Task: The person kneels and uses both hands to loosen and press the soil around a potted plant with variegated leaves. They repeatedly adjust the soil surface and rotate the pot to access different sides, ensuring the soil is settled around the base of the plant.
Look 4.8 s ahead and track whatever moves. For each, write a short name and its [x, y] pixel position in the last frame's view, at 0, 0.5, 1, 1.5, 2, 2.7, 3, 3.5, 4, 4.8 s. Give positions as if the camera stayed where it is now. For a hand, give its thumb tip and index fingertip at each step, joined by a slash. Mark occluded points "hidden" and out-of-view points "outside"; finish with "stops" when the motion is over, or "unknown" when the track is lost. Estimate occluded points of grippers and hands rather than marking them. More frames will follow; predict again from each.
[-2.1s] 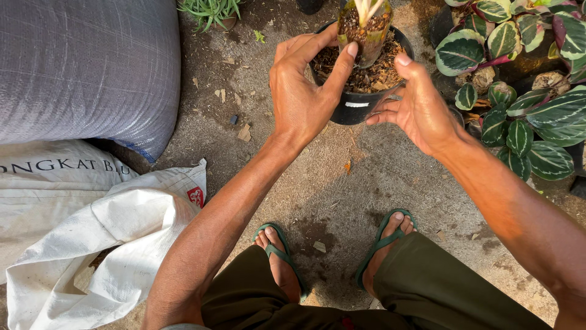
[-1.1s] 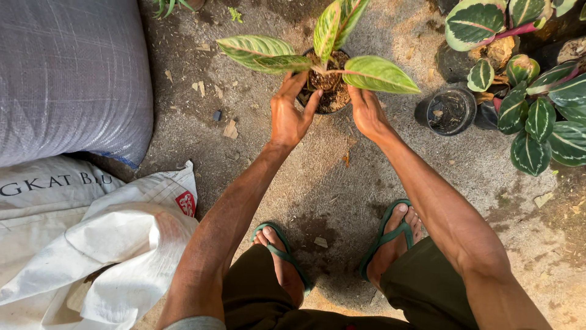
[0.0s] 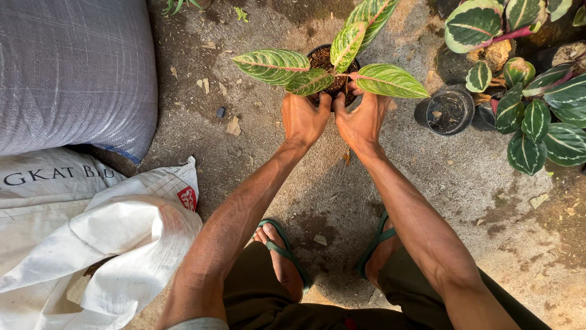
left hand: [325, 94]/[324, 93] [329, 96]/[323, 104] [324, 97]/[318, 101] [321, 97]/[317, 103] [320, 98]/[316, 104] [319, 97]/[312, 98] [317, 96]/[310, 88] [317, 97]/[316, 96] stops
right hand: [340, 97]/[354, 74] [336, 97]/[353, 72] [340, 96]/[351, 76] [339, 95]/[350, 77] [341, 97]/[350, 79] [342, 94]/[350, 77] [348, 86]/[352, 76] [343, 90]/[354, 77] stops

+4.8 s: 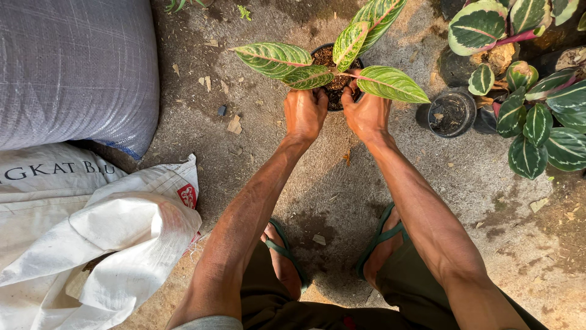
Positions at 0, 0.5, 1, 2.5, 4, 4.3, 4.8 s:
black pot with variegated plant: [335, 77] [335, 77] [335, 77] [332, 79] [335, 74] [349, 48] outside
stained clear plastic cup: hidden hidden hidden hidden [340, 68] [352, 30] outside
left hand: [320, 93]/[318, 92] [317, 89]/[318, 84] [315, 86]/[313, 80] [310, 94]/[323, 71] [311, 91]/[301, 76] [311, 56]/[309, 50] [293, 30]/[271, 28]
right hand: [347, 90]/[352, 74] [346, 91]/[353, 72] [346, 91]/[351, 71] [349, 68]/[355, 64] [370, 80]/[363, 85] [407, 49]/[403, 44] [389, 32]/[430, 18]

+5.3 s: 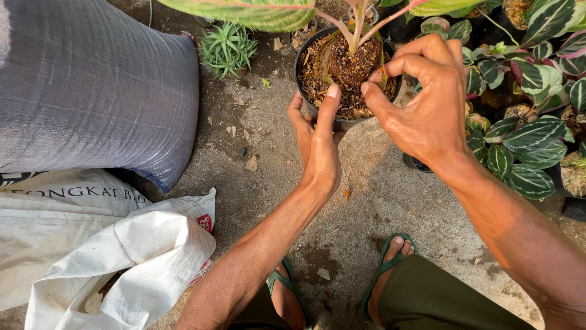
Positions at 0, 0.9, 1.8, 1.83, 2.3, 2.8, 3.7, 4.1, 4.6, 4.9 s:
black pot with variegated plant: [348, 75] [350, 77] [362, 88] [363, 88] [390, 121] [378, 122] [358, 124] [358, 122] [343, 102] [340, 94]
stained clear plastic cup: [353, 66] [359, 70] [375, 91] [375, 91] [402, 127] [389, 125] [366, 127] [368, 125] [344, 99] [343, 92]
left hand: [332, 93]/[305, 90] [329, 92]/[306, 91] [339, 99]/[314, 86] [340, 99]/[316, 86] [367, 121]/[349, 100] [352, 121]/[342, 106] [342, 131]/[325, 113] [343, 129]/[327, 111] [325, 116]/[313, 108] [324, 115]/[307, 96]
right hand: [372, 90]/[386, 86] [380, 91]/[396, 88] [382, 121]/[401, 66] [387, 125]/[402, 68] [411, 75]/[400, 61] [361, 106]/[364, 96] [346, 104]/[340, 99] [351, 104]/[339, 102] [384, 78]/[385, 59] [350, 112]/[372, 70]

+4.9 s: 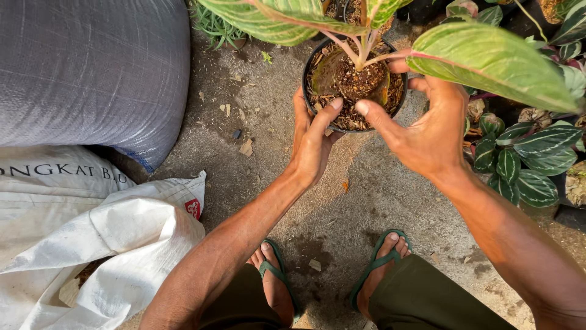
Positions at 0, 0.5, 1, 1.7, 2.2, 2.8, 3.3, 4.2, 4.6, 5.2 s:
black pot with variegated plant: [354, 83] [352, 83] [353, 87] [359, 94] [364, 96] [368, 106] [369, 109] [366, 106] [357, 101] [357, 101]
stained clear plastic cup: [357, 81] [362, 84] [364, 88] [374, 94] [386, 103] [385, 113] [389, 120] [382, 109] [374, 102] [394, 79]
left hand: [334, 105]/[314, 80] [328, 95]/[314, 76] [326, 94]/[315, 73] [338, 100]/[323, 71] [341, 104]/[328, 73] [346, 109]/[338, 80] [347, 111]/[336, 80] [340, 107]/[330, 83] [329, 102]/[326, 81] [330, 101]/[325, 82]
right hand: [366, 107]/[397, 61] [374, 99]/[390, 83] [386, 88]/[390, 63] [403, 82]/[410, 66] [404, 95]/[411, 61] [396, 94]/[391, 69] [401, 95]/[385, 76] [401, 71]/[402, 60] [405, 95]/[402, 70] [422, 72]/[420, 73]

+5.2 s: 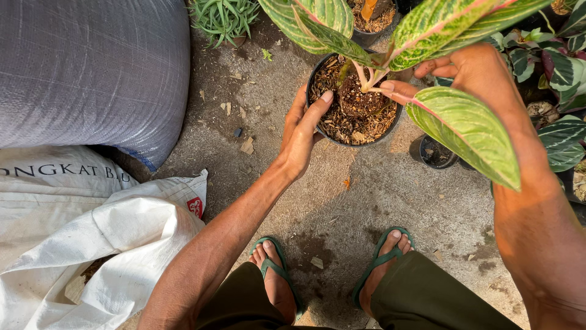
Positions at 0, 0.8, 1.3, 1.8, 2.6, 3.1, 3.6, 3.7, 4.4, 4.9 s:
black pot with variegated plant: [354, 97] [348, 96] [344, 92] [340, 93] [336, 88] [333, 88] [330, 87] [329, 88] [327, 112] [329, 116]
stained clear plastic cup: [389, 73] [422, 58] [418, 55] [409, 52] [387, 113] [388, 142] stops
left hand: [326, 98]/[321, 78] [319, 98]/[315, 79] [314, 97]/[314, 75] [311, 95]/[312, 76] [305, 92]/[307, 77] [302, 89]/[307, 81] [300, 90]/[304, 80] [299, 90]/[305, 79] [306, 124]/[300, 116] [317, 131]/[302, 144]
right hand: [419, 66]/[417, 67] [411, 80]/[428, 38] [418, 76]/[428, 40] [430, 70]/[428, 50] [395, 111]/[389, 101] [383, 129]/[386, 118] [374, 90]/[366, 75] [364, 97]/[361, 85] [355, 110]/[349, 111] [353, 114]/[349, 107]

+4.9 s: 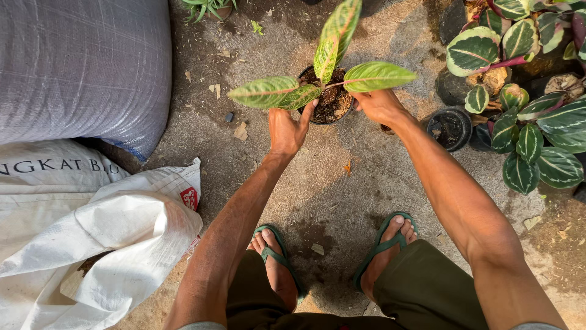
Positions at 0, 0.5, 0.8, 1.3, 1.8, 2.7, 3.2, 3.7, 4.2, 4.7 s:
left hand: [313, 111]/[296, 125] [307, 111]/[310, 76] [307, 110]/[315, 76] [308, 111]/[317, 78] [315, 95]/[318, 70] [319, 92]/[316, 79] [314, 95]/[317, 80] [314, 117]/[314, 114] [318, 112]/[308, 100] [311, 109]/[316, 100]
right hand: [351, 91]/[347, 83] [354, 85]/[337, 74] [350, 87]/[332, 68] [351, 91]/[333, 63] [347, 87]/[349, 79] [344, 99]/[338, 78] [345, 100]/[340, 84] [348, 103]/[344, 103] [340, 105]/[343, 94] [319, 111]/[328, 72]

